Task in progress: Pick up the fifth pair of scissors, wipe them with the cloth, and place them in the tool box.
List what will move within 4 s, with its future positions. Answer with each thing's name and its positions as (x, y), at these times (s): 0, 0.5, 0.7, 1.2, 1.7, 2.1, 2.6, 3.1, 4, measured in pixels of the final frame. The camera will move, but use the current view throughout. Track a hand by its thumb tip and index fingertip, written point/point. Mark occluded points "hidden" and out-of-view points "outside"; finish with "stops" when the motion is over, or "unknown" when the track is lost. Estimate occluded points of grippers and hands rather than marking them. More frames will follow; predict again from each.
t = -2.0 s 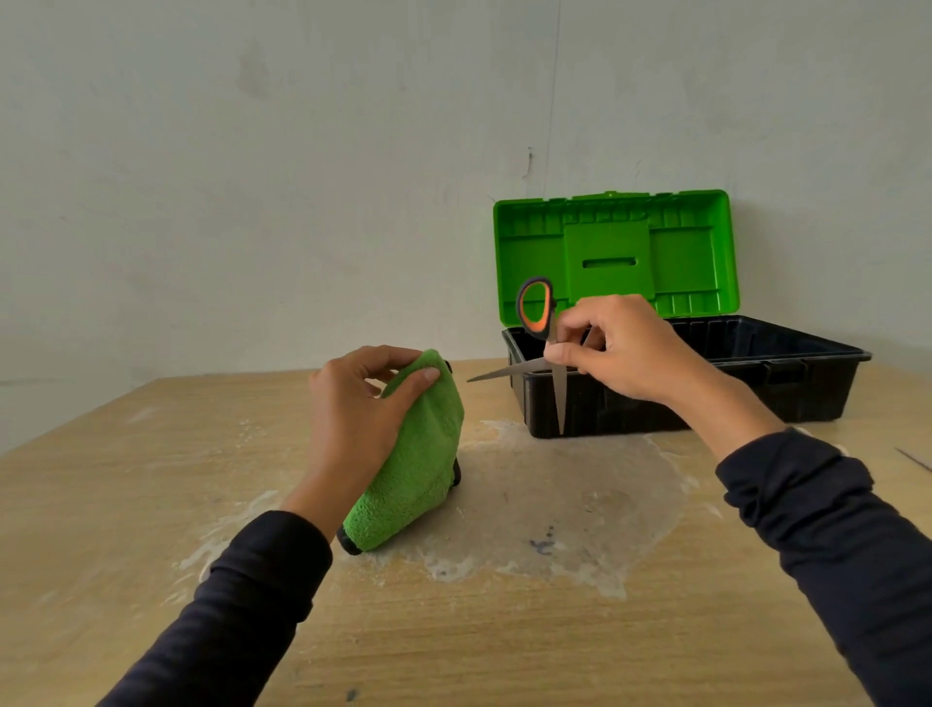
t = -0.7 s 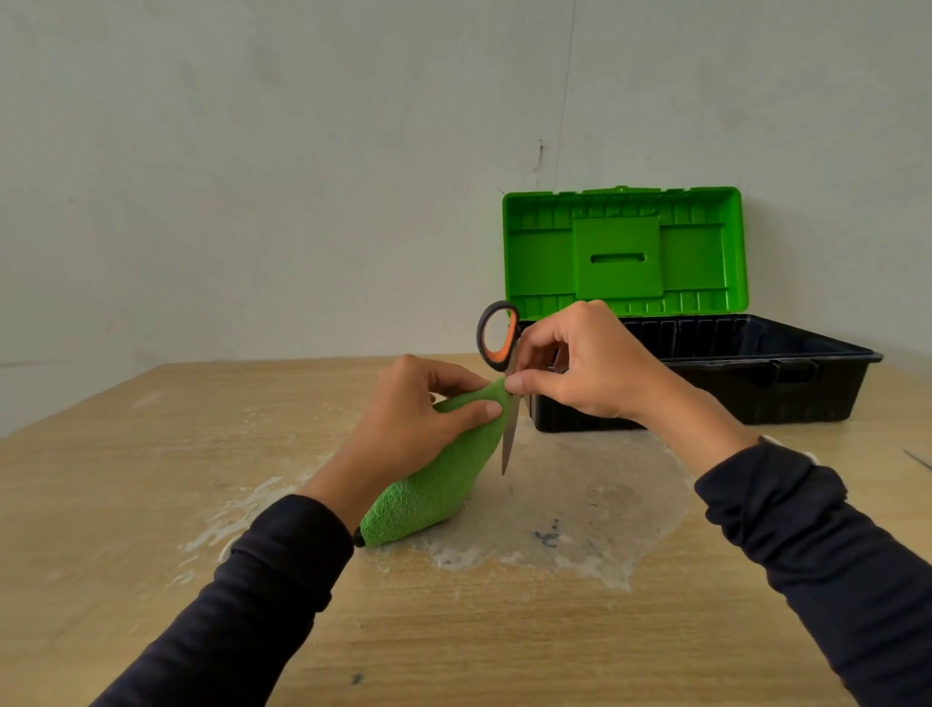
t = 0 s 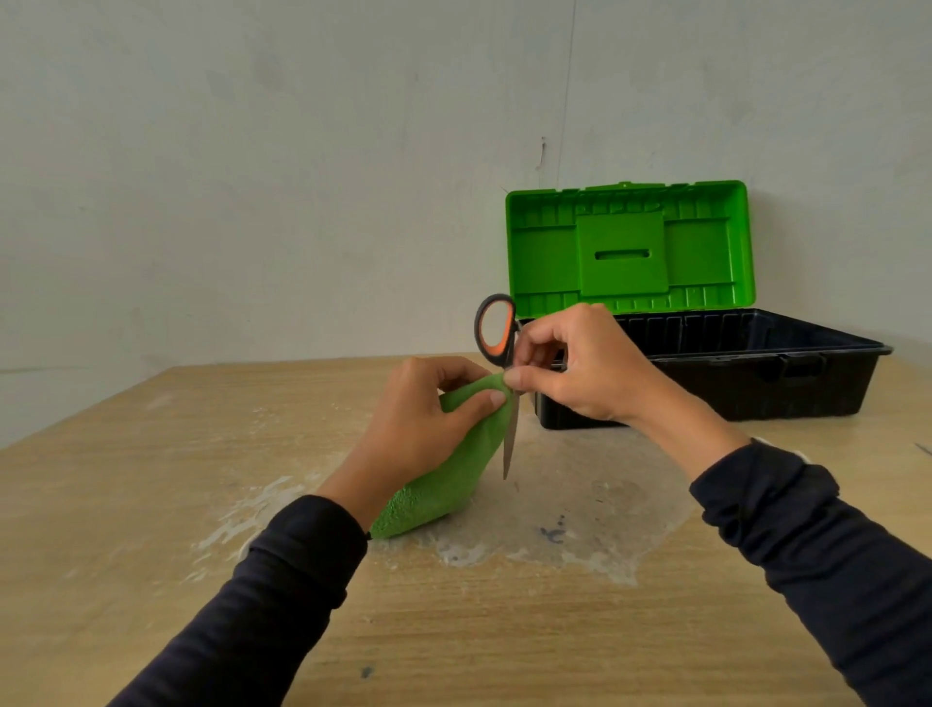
green cloth with black trim: (449, 469) (449, 477) (442, 474) (431, 461) (446, 475) (427, 465) (395, 469) (395, 470) (432, 457)
black and orange scissors: (514, 376) (513, 383) (518, 375) (579, 359) (529, 376) (524, 373) (503, 400) (509, 381) (497, 361)
left hand: (504, 391)/(504, 389) (502, 396)/(503, 393) (496, 391)/(496, 394) (476, 380)/(474, 369) (494, 395)/(496, 389) (460, 374)/(466, 370) (447, 391)/(456, 405) (441, 387)/(455, 408) (480, 367)/(471, 360)
right hand: (498, 381)/(511, 381) (502, 383)/(517, 384) (508, 371)/(526, 376) (569, 348)/(586, 352) (519, 363)/(532, 366) (522, 352)/(548, 344) (531, 405)/(491, 378) (505, 390)/(495, 380) (493, 359)/(496, 357)

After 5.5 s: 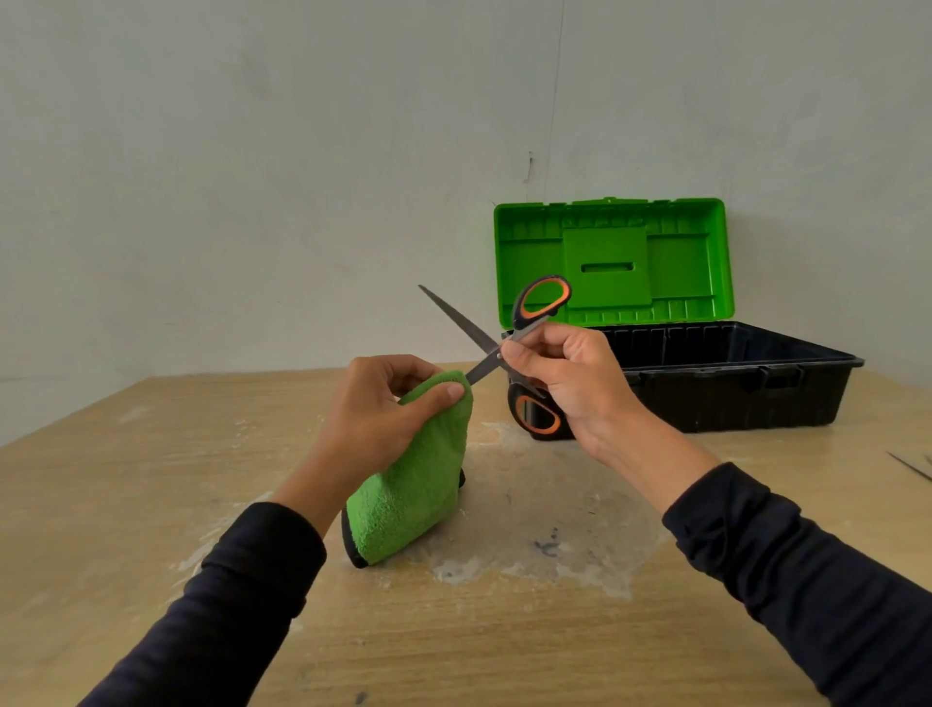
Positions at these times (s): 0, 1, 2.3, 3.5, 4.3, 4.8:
green cloth with black trim: (417, 474) (425, 477) (436, 480) (441, 493) (411, 484) (388, 479)
black and orange scissors: (499, 357) (533, 377) (505, 392) (513, 395) (517, 383) (489, 383)
left hand: (464, 384)/(456, 386) (492, 393)/(478, 380) (494, 402)/(484, 390) (496, 400)/(486, 403) (453, 390)/(456, 397) (427, 381)/(430, 389)
right hand: (500, 350)/(500, 354) (529, 368)/(534, 375) (497, 387)/(503, 390) (502, 390)/(511, 392) (519, 356)/(546, 330) (534, 386)/(511, 331)

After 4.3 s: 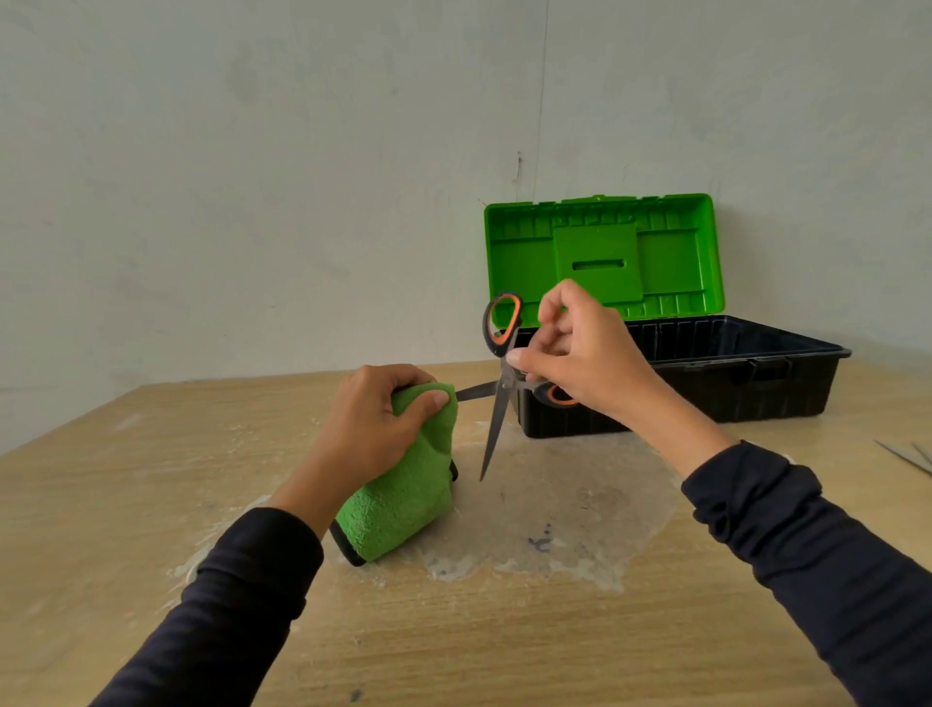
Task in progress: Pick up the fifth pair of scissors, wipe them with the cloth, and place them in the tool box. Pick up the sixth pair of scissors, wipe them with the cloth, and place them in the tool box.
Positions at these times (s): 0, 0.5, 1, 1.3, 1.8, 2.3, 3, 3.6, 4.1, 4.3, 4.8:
green cloth with black trim: (406, 484) (384, 480) (381, 484) (386, 485) (387, 469) stops
black and orange scissors: (507, 382) (480, 382) (494, 388) (540, 384) (632, 323) (693, 323) hidden hidden hidden hidden hidden
black and orange scissors: (910, 458) (910, 458) (910, 458) (910, 458) (910, 458) (910, 458) (910, 458) (910, 458) (910, 458) (910, 458) outside
left hand: (444, 390)/(447, 397) (419, 382)/(422, 389) (423, 391)/(428, 396) (427, 394)/(429, 396) (562, 454)/(566, 442) (635, 470)/(627, 442) (630, 460)/(634, 445) (626, 462)/(637, 445) (713, 502)/(714, 476) stops
right hand: (508, 355)/(535, 328) (524, 384)/(500, 330) (549, 399)/(523, 355) (599, 385)/(579, 346) (667, 347)/(668, 319) (733, 330)/(724, 309) (739, 360)/(729, 371) (769, 314)/(759, 321) (923, 454)/(908, 461) (917, 460)/(897, 458) (923, 475)/(913, 479)

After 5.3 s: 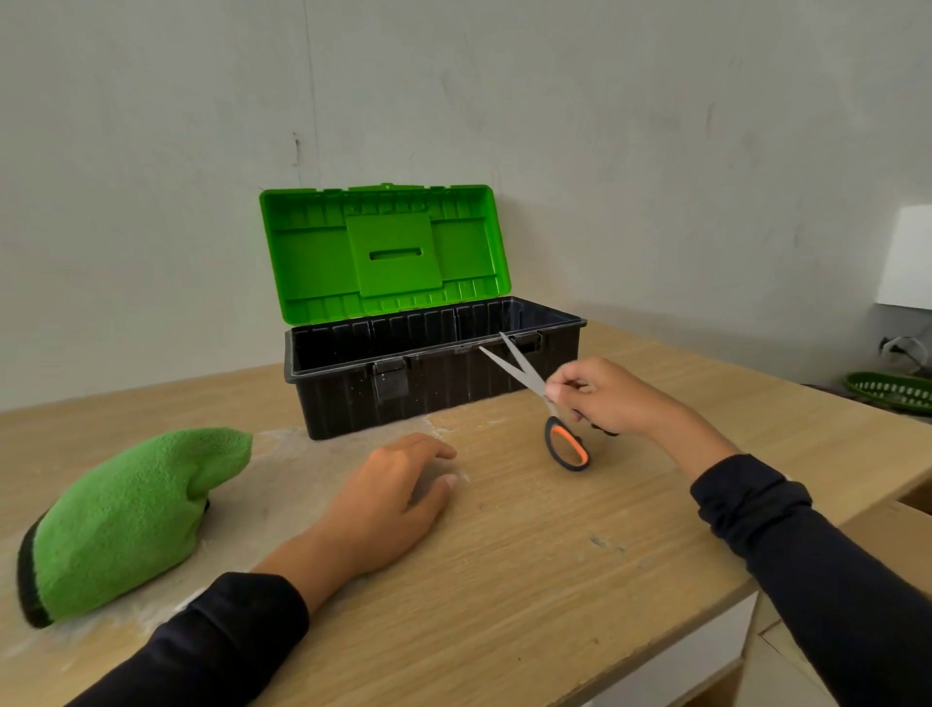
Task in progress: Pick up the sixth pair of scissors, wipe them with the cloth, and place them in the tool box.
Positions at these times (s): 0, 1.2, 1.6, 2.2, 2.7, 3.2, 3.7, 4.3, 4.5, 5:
green cloth with black trim: (124, 518) (124, 518) (124, 518) (181, 498) (182, 482) (181, 485) (180, 502) (190, 495) stops
black and orange scissors: (550, 401) (343, 315) (277, 310) (247, 364) (179, 349) (146, 368) (133, 377) (135, 377) (131, 371) (126, 371)
left hand: (460, 467)/(467, 440) (333, 373)/(347, 358) (279, 366)/(289, 363) (183, 397)/(190, 396) (181, 380)/(183, 375) (181, 383)/(183, 376) (204, 392)/(197, 388) (210, 383)/(203, 385) stops
right hand: (545, 385)/(542, 398) (383, 314)/(397, 313) (322, 312)/(328, 314) (316, 351)/(317, 350) (251, 342)/(255, 336) (222, 367)/(224, 358) (205, 376)/(212, 372) (209, 369)/(223, 369) (213, 364)/(221, 363) (208, 364)/(216, 358)

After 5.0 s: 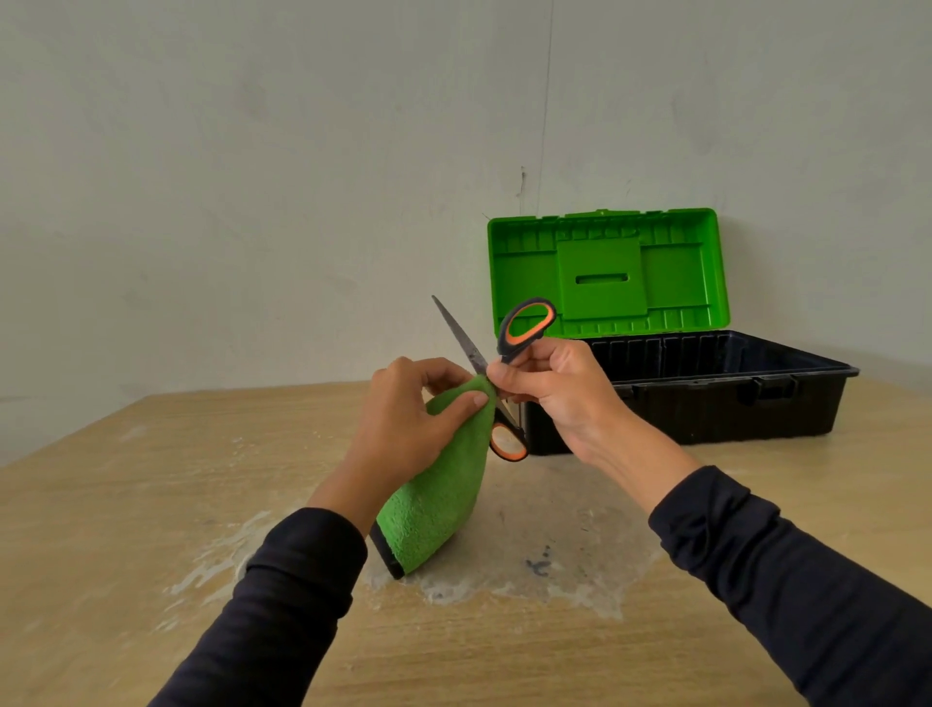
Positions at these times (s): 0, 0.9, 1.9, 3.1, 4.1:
green cloth with black trim: (440, 481) (413, 467) (433, 479) (445, 488) (444, 489)
black and orange scissors: (489, 376) (553, 349) (515, 397) (514, 396) (524, 400)
left hand: (485, 391)/(478, 386) (436, 374)/(431, 370) (475, 386)/(475, 369) (494, 408)/(491, 397) (486, 405)/(471, 395)
right hand: (484, 372)/(491, 368) (550, 336)/(550, 339) (496, 390)/(508, 398) (503, 390)/(518, 394) (509, 385)/(525, 394)

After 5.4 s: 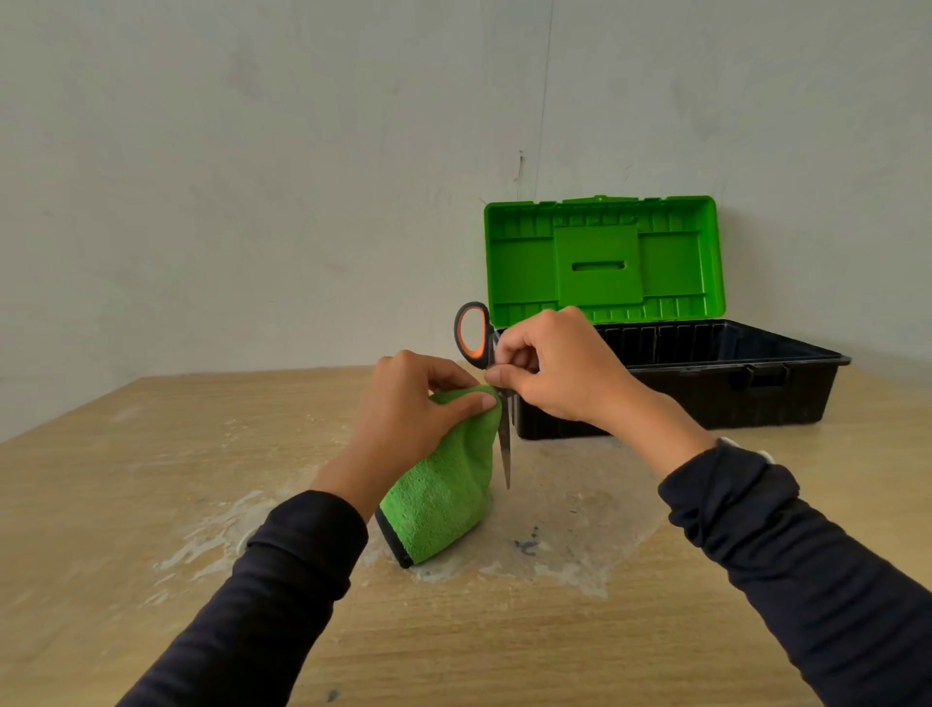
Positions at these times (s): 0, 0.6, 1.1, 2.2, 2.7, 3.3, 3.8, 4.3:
green cloth with black trim: (441, 481) (439, 478) (429, 476) (434, 471) (422, 466) (421, 462) (443, 471) (441, 467)
black and orange scissors: (502, 385) (504, 382) (530, 368) (544, 368) (511, 341) (521, 344) (494, 367) (496, 355)
left hand: (497, 395)/(488, 388) (498, 393)/(491, 394) (480, 391)/(477, 390) (470, 375)/(463, 373) (441, 367)/(448, 375) (452, 368)/(447, 368) (485, 378)/(479, 371) (480, 374)/(471, 370)
right hand: (482, 373)/(501, 387) (482, 371)/(499, 383) (520, 347)/(535, 362) (531, 346)/(545, 363) (552, 328)/(529, 311) (521, 353)/(520, 344) (489, 374)/(501, 369) (488, 354)/(508, 349)

